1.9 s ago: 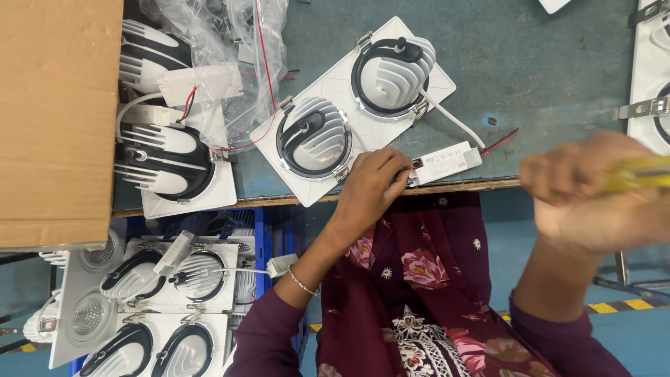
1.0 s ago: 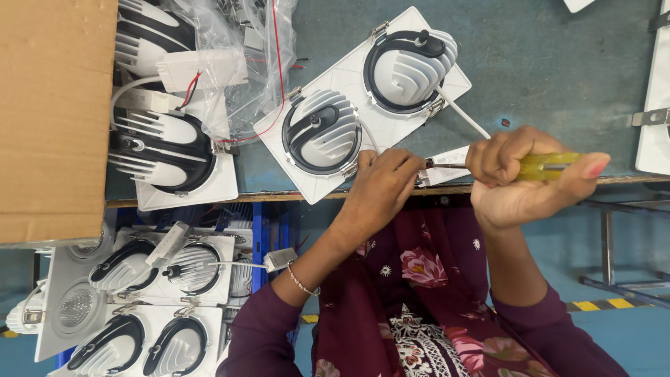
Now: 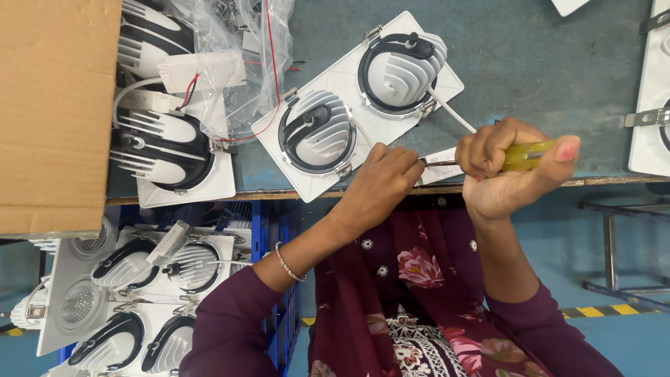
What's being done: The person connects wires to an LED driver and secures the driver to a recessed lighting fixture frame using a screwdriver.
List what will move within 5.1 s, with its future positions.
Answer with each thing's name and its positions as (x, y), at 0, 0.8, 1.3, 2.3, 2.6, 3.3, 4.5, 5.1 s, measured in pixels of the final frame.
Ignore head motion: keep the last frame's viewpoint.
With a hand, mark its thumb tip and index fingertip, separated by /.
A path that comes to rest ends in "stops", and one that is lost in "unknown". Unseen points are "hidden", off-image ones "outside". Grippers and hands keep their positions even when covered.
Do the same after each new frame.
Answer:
yellow-handled screwdriver: (502, 158) (495, 155) (486, 179) (490, 182) (492, 181) (576, 59) (598, 53) (598, 53)
white LED driver with red wire: (443, 168) (440, 172) (453, 170) (457, 169) (457, 169) (476, 171) (486, 164) (457, 157)
left hand: (413, 179)/(419, 169) (411, 181)/(420, 170) (415, 172)/(429, 161) (424, 169)/(424, 165) (423, 172)/(422, 168) (427, 167)/(425, 162) (439, 159)/(439, 152) (431, 154)/(435, 145)
right hand: (587, 153)/(499, 173) (571, 142)/(496, 170) (450, 189)/(456, 145) (454, 180)/(467, 144) (456, 182)/(465, 145) outside (462, 79)/(476, 36) (458, 155)/(459, 132)

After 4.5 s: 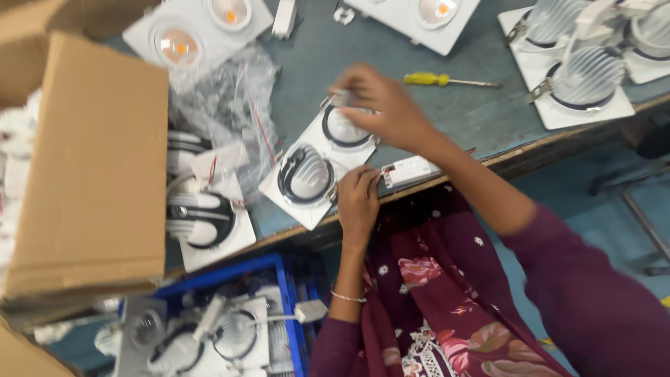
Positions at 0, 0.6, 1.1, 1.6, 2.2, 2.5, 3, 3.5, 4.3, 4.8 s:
white LED driver with red wire: (410, 171) (390, 175) hidden hidden (395, 166) (386, 172) (376, 167) (383, 170) stops
left hand: (376, 177)/(375, 173) (372, 177)/(373, 170) (371, 185)/(363, 170) (366, 178)/(368, 171) (364, 179)/(363, 173) (364, 173)/(360, 168) (379, 175)/(364, 159) (380, 178)/(370, 171) (376, 180)/(370, 171) (372, 181)/(368, 165)
right hand: (348, 117)/(345, 93) (392, 172)/(386, 156) unknown

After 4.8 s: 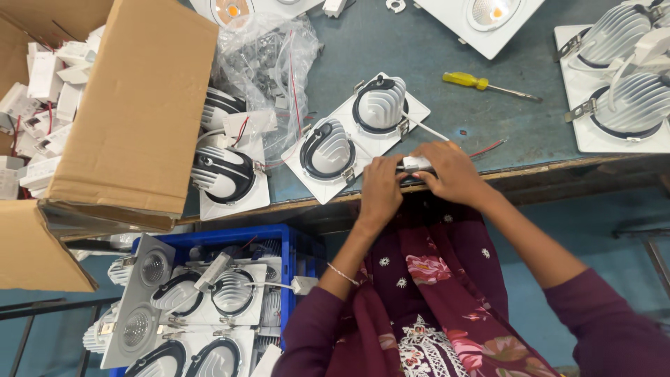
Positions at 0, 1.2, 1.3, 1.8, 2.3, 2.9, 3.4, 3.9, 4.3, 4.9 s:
white LED driver with red wire: (418, 163) (363, 137) (358, 135) (352, 118) stops
white LED driver with red wire: (334, 6) (334, 6) (334, 6) (334, 6) (340, 8) (466, 39) (473, 128) (470, 130) (472, 132) (470, 135)
white twin recessed light fixture: (356, 136) (360, 134) (357, 133) (363, 122) (357, 123) (355, 120) (345, 118) (341, 122) (341, 122) (346, 129)
left hand: (402, 174)/(402, 157) (356, 153)/(335, 134) (356, 151)/(335, 129) (357, 145)/(319, 120) (351, 145)/(316, 123) (350, 143)/(312, 119) (336, 135)/(298, 113) (421, 143)/(431, 115) (424, 138)/(431, 127) (439, 145)/(437, 140)
right hand: (414, 175)/(415, 156) (379, 155)/(352, 131) (386, 158)/(352, 128) (367, 1)/outside outside (455, 54)/(471, 18) (473, 141)/(476, 115) (462, 144)/(470, 117) (464, 145)/(472, 120) (461, 149)/(465, 122)

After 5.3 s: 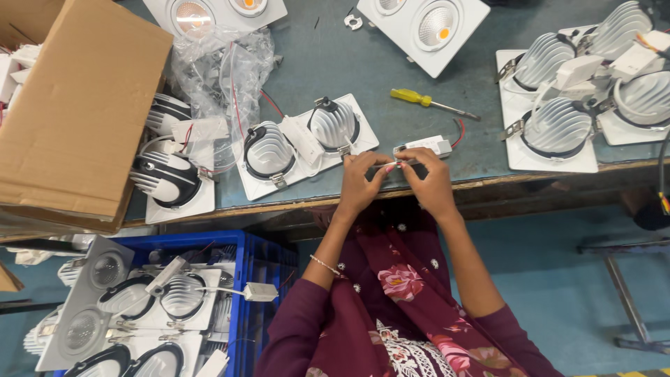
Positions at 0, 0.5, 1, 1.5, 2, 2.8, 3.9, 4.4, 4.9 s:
left hand: (391, 169)/(388, 165) (389, 170)/(386, 168) (386, 167)/(386, 164) (382, 170)/(383, 170) (385, 172)/(385, 170) (383, 171)/(384, 171) (385, 171)/(386, 170) (377, 165)/(380, 165) (376, 163)/(379, 165)
right hand: (401, 167)/(400, 155) (398, 167)/(397, 162) (400, 166)/(398, 168) (401, 170)/(402, 166) (392, 171)/(394, 166) (394, 172)/(393, 165) (397, 173)/(404, 173) (399, 164)/(403, 161) (389, 168)/(390, 163)

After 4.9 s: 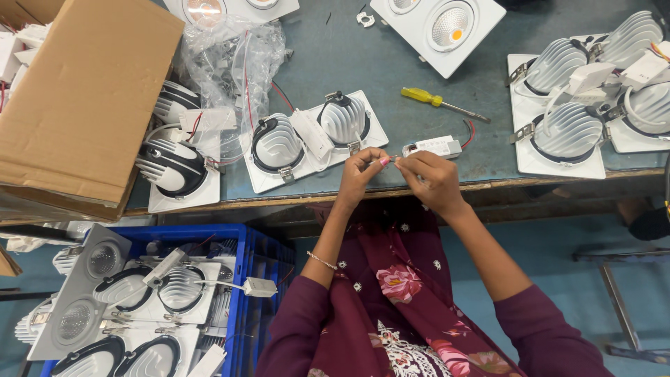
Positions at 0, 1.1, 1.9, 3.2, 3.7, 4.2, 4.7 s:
yellow-handled screwdriver: (442, 103) (442, 103) (442, 103) (447, 63) (441, 121) (423, 128) (410, 128)
white LED driver with red wire: (432, 148) (432, 148) hidden (416, 165) (414, 164) (411, 165) (409, 166)
right hand: (399, 165)/(401, 161) (397, 165)/(401, 170) (395, 159)/(399, 154) (443, 71)/(446, 63) (478, 82)/(459, 113) (443, 96)/(436, 124) (425, 89)/(425, 118)

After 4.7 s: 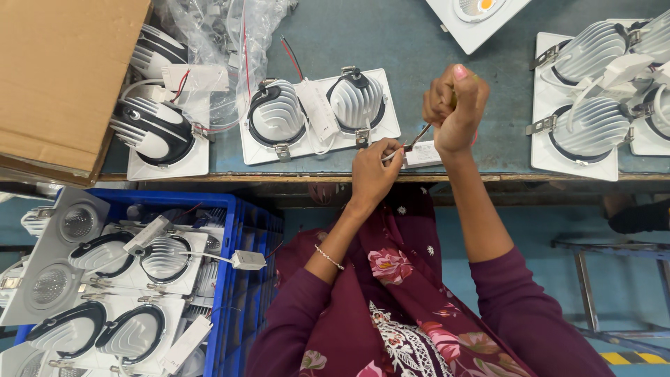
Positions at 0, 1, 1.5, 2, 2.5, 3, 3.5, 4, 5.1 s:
yellow-handled screwdriver: (437, 116) (437, 124) (466, 120) (449, 123) (443, 118) (439, 116) stops
right hand: (462, 69)/(453, 104) (460, 70)/(452, 106) (508, 79)/(482, 110) (479, 83)/(465, 116) (475, 80)/(461, 113) (472, 78)/(459, 110) stops

